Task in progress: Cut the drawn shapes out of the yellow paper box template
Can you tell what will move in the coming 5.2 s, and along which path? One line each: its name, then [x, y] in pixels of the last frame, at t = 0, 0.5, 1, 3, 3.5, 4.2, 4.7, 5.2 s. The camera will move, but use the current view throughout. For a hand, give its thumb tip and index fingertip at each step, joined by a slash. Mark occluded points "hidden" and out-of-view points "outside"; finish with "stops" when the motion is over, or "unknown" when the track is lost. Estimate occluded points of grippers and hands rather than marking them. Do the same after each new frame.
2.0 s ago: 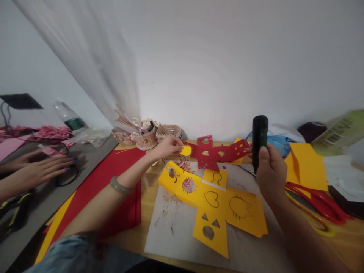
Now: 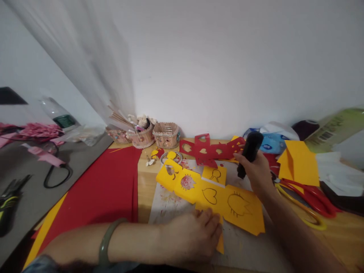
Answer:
yellow paper box template: [210, 196] [206, 211] [202, 206] [204, 179] [205, 180] [203, 184] stops
black utility knife: [249, 153] [239, 145] [237, 136] hidden [266, 161] [264, 173] [271, 178] [269, 165]
red paper box template: [211, 151] [211, 151] [210, 151] [220, 135] stops
left hand: [217, 240]/[219, 224] [191, 231]/[188, 230] [184, 225]/[184, 225] [223, 247]/[216, 200] [223, 236]/[217, 205] [222, 231]/[219, 213] [219, 226]/[215, 208] [219, 229]/[213, 205]
right hand: [234, 154]/[240, 151] [237, 157]/[237, 155] [237, 147]/[239, 145] unknown

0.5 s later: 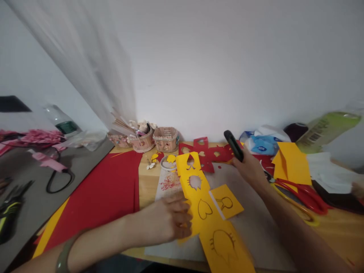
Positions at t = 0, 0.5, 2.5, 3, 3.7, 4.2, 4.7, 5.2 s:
yellow paper box template: [204, 209] [201, 205] [204, 181] [204, 183] [202, 188] [200, 188] [200, 189] [211, 194]
black utility knife: [234, 146] [233, 138] hidden [258, 161] [256, 172] [263, 176] [261, 164] [251, 166]
red paper box template: [209, 154] [208, 153] [217, 138] stops
left hand: [191, 230]/[188, 230] [184, 224]/[184, 225] [222, 245]/[215, 200] [222, 234]/[216, 205] [221, 229]/[218, 212] [218, 224]/[214, 207] [218, 228]/[212, 205] [217, 231]/[219, 213]
right hand: [233, 158]/[233, 156] [233, 149]/[235, 147] unknown

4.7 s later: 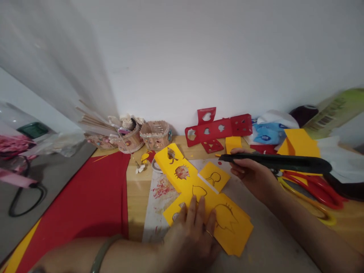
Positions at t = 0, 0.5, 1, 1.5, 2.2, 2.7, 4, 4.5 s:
yellow paper box template: [199, 193] [212, 198] [211, 196] [209, 190] stops
black utility knife: [274, 162] [261, 165] [273, 163] [276, 163] [263, 167] [263, 165] [250, 194] [248, 192]
left hand: [223, 240]/[213, 210] [222, 245]/[223, 220] [216, 235]/[219, 217] [211, 225]/[214, 210] [212, 224]/[214, 208] [211, 224]/[214, 209] [212, 207]/[207, 195] [207, 205]/[206, 198]
right hand: [234, 161]/[233, 154] [220, 163]/[218, 157] [225, 158]/[224, 155] [226, 156]/[225, 154] [217, 166]/[217, 162] [219, 168]/[219, 163] [213, 182]/[215, 180] [212, 183]/[215, 180]

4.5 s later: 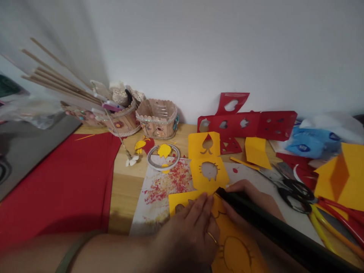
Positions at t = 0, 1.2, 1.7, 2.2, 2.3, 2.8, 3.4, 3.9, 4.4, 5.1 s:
black utility knife: [280, 231] [273, 234] [260, 235] [248, 237] [245, 237] [252, 239] [259, 238] [275, 236] [278, 231] [279, 231]
left hand: [213, 230]/[212, 216] [209, 229]/[210, 216] [209, 228]/[210, 215] [212, 231]/[214, 208] [212, 231]/[215, 208] [212, 230]/[215, 207] [211, 231]/[214, 208] stops
right hand: [224, 198]/[228, 195] [223, 199]/[227, 194] [222, 203]/[224, 199] [219, 205]/[229, 216] [220, 205]/[229, 217] [223, 206]/[231, 218] [225, 206]/[228, 213] [226, 202]/[226, 201] [227, 198]/[228, 198] [231, 202]/[228, 203]

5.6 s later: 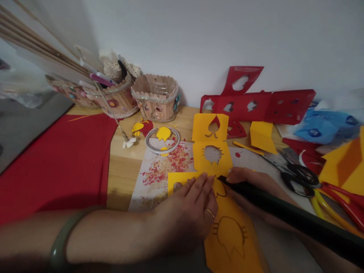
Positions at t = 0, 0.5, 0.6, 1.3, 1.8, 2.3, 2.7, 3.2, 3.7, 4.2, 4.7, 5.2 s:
black utility knife: [284, 213] [288, 215] [289, 216] [292, 222] [281, 227] [271, 231] [266, 231] [265, 233] [265, 234] [274, 233] [346, 248] [342, 240]
right hand: [233, 187]/[232, 188] [234, 191]/[234, 193] [235, 191]/[235, 192] [236, 196]/[238, 195] unknown

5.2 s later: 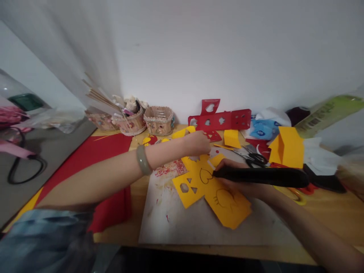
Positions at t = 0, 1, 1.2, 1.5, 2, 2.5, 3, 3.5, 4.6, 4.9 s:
yellow paper box template: [206, 176] [209, 182] [209, 182] [209, 182] [210, 183] [214, 184] stops
black utility knife: [260, 176] [269, 187] [270, 187] [272, 188] [270, 194] [271, 189] [272, 202] [260, 210] [252, 209] [250, 209]
left hand: [203, 157]/[205, 151] [200, 184]/[211, 174] [200, 186]/[211, 174] [199, 185]/[211, 174] [202, 192]/[209, 174] [207, 200]/[209, 179] stops
right hand: [220, 180]/[217, 175] [220, 179]/[221, 180] [221, 180]/[222, 181] [223, 181]/[222, 181] [221, 182]/[220, 182] [223, 181]/[220, 180] [224, 185]/[223, 186] [224, 189]/[228, 195] [225, 203]/[233, 204] [224, 194]/[234, 203]

